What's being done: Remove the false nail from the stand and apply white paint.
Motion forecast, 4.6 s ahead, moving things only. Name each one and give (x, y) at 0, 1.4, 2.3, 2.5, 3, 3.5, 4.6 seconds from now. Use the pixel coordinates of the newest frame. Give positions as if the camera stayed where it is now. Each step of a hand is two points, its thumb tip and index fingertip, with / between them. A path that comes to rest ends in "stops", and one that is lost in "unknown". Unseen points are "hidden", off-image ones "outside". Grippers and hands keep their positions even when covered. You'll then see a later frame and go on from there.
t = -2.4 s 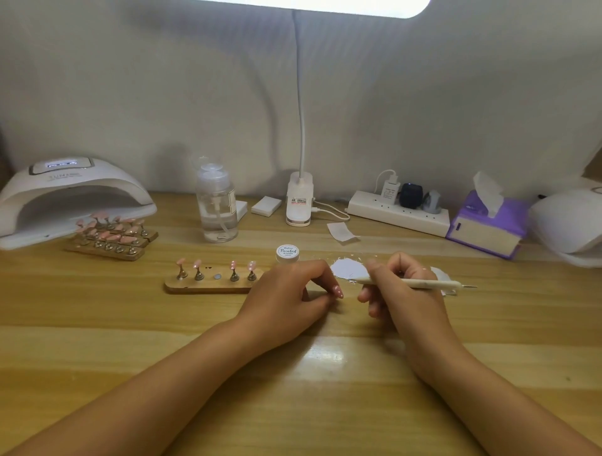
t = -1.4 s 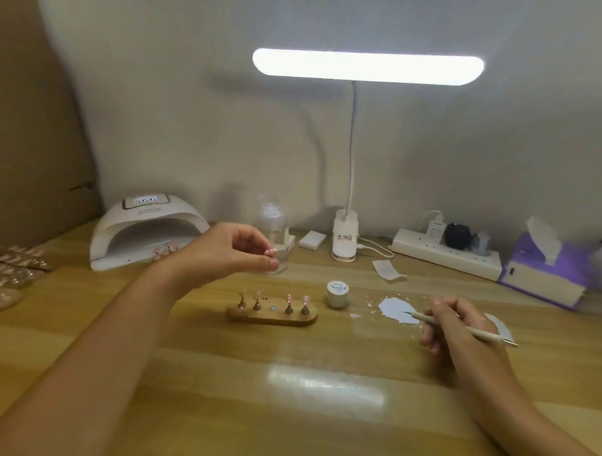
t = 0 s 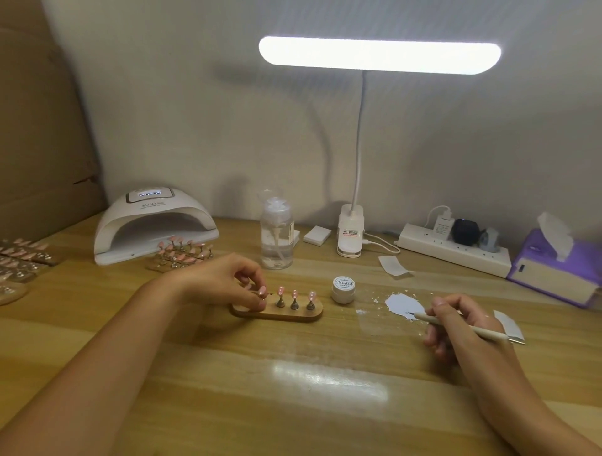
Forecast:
white dotting tool: (466, 329) (451, 317) (460, 333) (460, 333) (460, 334) (472, 317) (458, 333)
pink false nail on metal holder: (262, 293) (392, 320) (394, 331) (393, 331) (394, 331) (392, 324) (389, 331)
left hand: (268, 308)/(268, 297) (391, 331)/(396, 326) (391, 335)/(395, 335) (390, 335)/(394, 335) (391, 336)/(394, 335) (394, 331)/(393, 329) (389, 334)/(387, 330)
right hand: (433, 296)/(425, 314) (433, 300)/(434, 305) (408, 316)/(422, 329) (407, 315)/(420, 329) (408, 316)/(423, 330) (441, 290)/(437, 299) (414, 322)/(432, 332)

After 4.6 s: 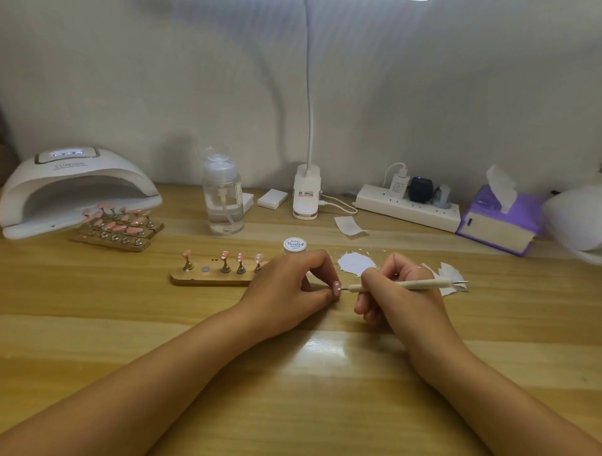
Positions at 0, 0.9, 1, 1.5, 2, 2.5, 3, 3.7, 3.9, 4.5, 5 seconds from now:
white dotting tool: (404, 285) (402, 287) (403, 286) (422, 280) (420, 273) (406, 274) (407, 274) (401, 290) (400, 290) (402, 290) (408, 288)
right hand: (362, 278)/(378, 285) (359, 280)/(371, 286) (362, 280)/(374, 287) (380, 252)/(393, 270) (380, 245)/(391, 270) (378, 258)/(384, 267) (379, 254)/(385, 263) (356, 282)/(372, 288) (352, 282)/(368, 290) (353, 279)/(366, 290) (364, 271)/(374, 282)

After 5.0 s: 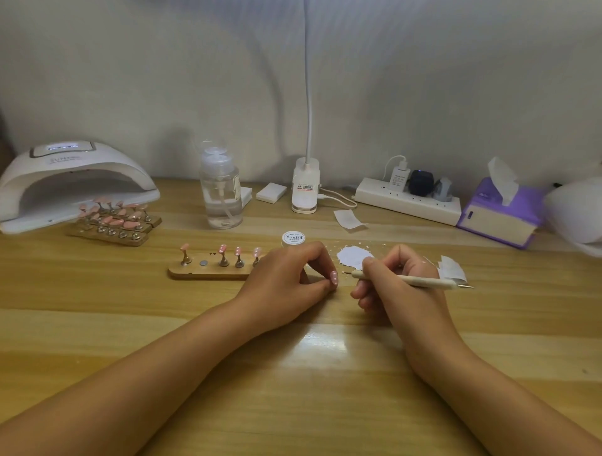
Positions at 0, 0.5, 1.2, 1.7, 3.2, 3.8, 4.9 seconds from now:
white dotting tool: (407, 280) (400, 280) (399, 280) (418, 276) (444, 268) (431, 262) (405, 262)
pink false nail on metal holder: (334, 277) (335, 279) (335, 278) (336, 279) (205, 255) stops
pink false nail on metal holder: (185, 253) (185, 253) (185, 253) (185, 253) (185, 253) (185, 251) (340, 269)
left hand: (334, 282)/(334, 281) (332, 284)/(336, 280) (333, 284)/(333, 279) (333, 285)/(335, 282) (201, 270)/(203, 252) (186, 264)/(186, 257) (338, 274)/(346, 272)
right hand: (363, 264)/(373, 275) (354, 259)/(369, 277) (355, 258)/(369, 277) (375, 242)/(383, 263) (402, 234)/(410, 258) (403, 235)/(405, 244) (389, 247)/(397, 258)

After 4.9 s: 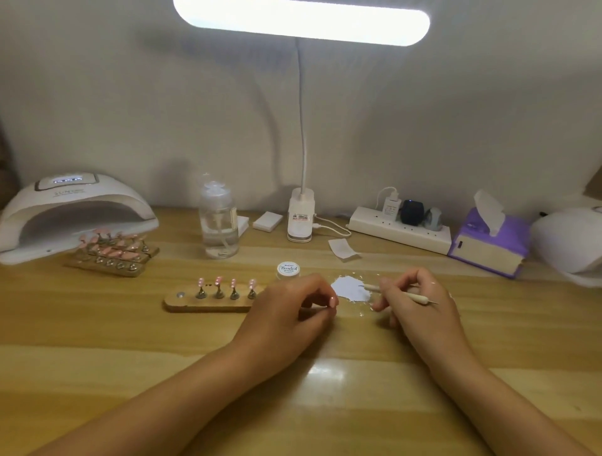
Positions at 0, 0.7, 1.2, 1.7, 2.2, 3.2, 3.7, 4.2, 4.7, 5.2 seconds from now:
white dotting tool: (397, 293) (398, 297) (394, 298) (393, 299) (412, 287) (400, 305) (413, 292) (407, 295) (405, 306) (401, 308)
pink false nail on metal holder: (333, 302) (334, 299) (336, 292) (340, 301) (339, 307) (340, 312) stops
left hand: (331, 306)/(338, 306) (336, 309)/(339, 304) (338, 300)/(341, 297) (336, 307)/(343, 303) (339, 315)/(340, 310) stops
right hand: (381, 279)/(389, 289) (377, 284)/(386, 297) (374, 281)/(383, 298) (378, 280)/(386, 296) (376, 264)/(381, 273) (356, 295)/(367, 307) (386, 263)/(386, 275) (380, 269)/(383, 278) (361, 295)/(373, 304) (356, 298)/(369, 307)

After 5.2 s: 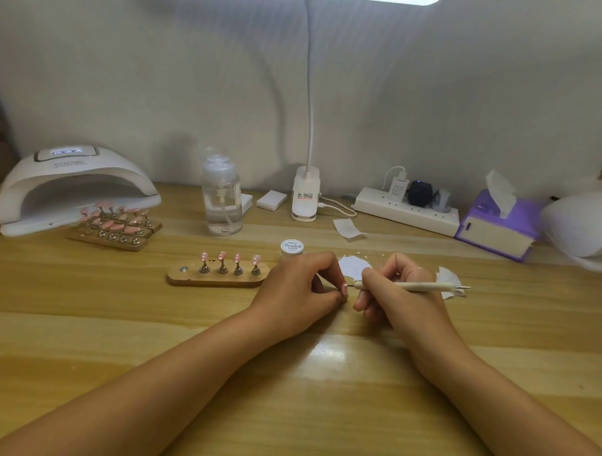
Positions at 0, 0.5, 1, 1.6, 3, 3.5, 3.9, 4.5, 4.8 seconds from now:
white dotting tool: (407, 286) (421, 270) (403, 280) (410, 285) (432, 276) (409, 278) (428, 273) (405, 288) (404, 288)
right hand: (362, 275)/(375, 285) (394, 245)/(396, 258) (377, 262)/(387, 276) (365, 270)/(378, 282) (389, 237)/(401, 254) (383, 269)/(389, 276) (379, 242)/(385, 257) (358, 279)/(374, 289) (357, 277)/(370, 290)

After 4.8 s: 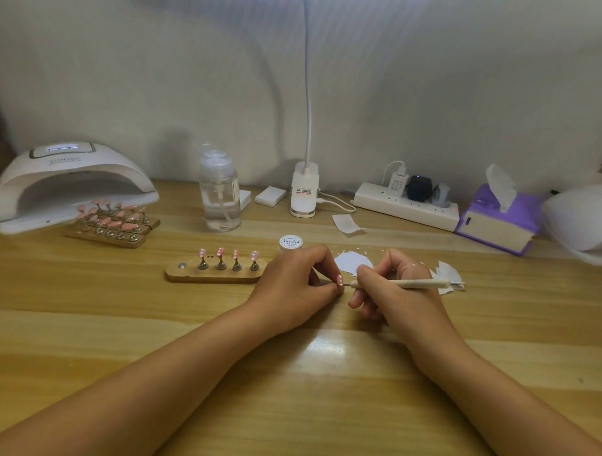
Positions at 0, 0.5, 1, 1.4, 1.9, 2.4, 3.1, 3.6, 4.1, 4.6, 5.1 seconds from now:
white dotting tool: (404, 283) (405, 283) (413, 265) (416, 269) (408, 281) (404, 281) (424, 276) (411, 279) (412, 279) (410, 281) (408, 282)
right hand: (356, 273)/(370, 285) (359, 270)/(374, 283) (383, 245)/(388, 256) (386, 248)/(392, 256) (363, 272)/(378, 282) (359, 272)/(374, 283) (382, 256)/(397, 271) (365, 267)/(378, 277) (367, 267)/(381, 277) (366, 275)/(381, 285) (365, 277)/(379, 285)

